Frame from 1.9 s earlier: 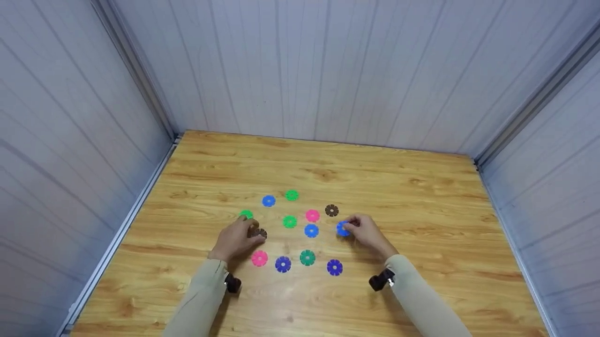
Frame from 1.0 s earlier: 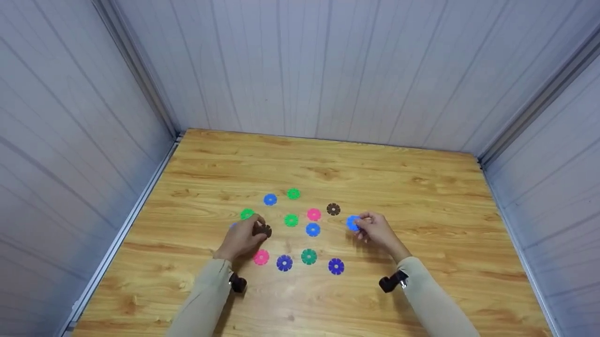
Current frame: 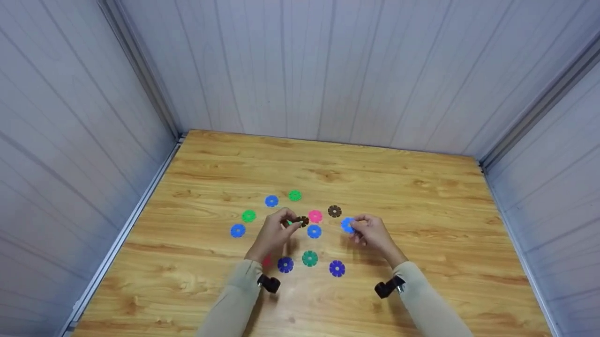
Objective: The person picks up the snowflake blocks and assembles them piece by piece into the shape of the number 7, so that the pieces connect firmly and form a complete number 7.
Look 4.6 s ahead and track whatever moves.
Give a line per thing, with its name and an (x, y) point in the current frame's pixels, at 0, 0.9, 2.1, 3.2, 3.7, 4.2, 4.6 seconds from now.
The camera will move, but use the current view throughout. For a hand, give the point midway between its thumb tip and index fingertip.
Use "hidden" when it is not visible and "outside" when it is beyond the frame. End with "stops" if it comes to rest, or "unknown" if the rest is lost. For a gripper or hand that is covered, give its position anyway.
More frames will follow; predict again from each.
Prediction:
brown snowflake block: (302, 222) (328, 228) (333, 228) (335, 227) (335, 227) (337, 229) hidden
left hand: (296, 221) (322, 228) (328, 227) (331, 227) stops

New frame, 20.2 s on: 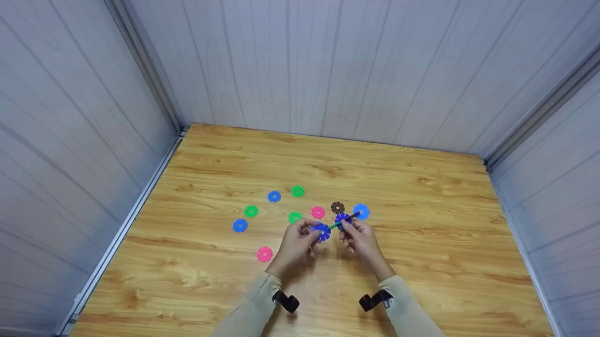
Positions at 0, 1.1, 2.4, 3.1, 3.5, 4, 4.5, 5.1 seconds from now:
dark blue snowflake block: (322, 232) (326, 236) (326, 237) (325, 234) (328, 238) (333, 237) stops
left hand: (317, 227) (321, 231) (321, 232) (320, 229) (320, 231) (289, 236) (257, 244) (269, 246)
right hand: (339, 224) (341, 229) (339, 228) (332, 237) (328, 240) (333, 239) stops

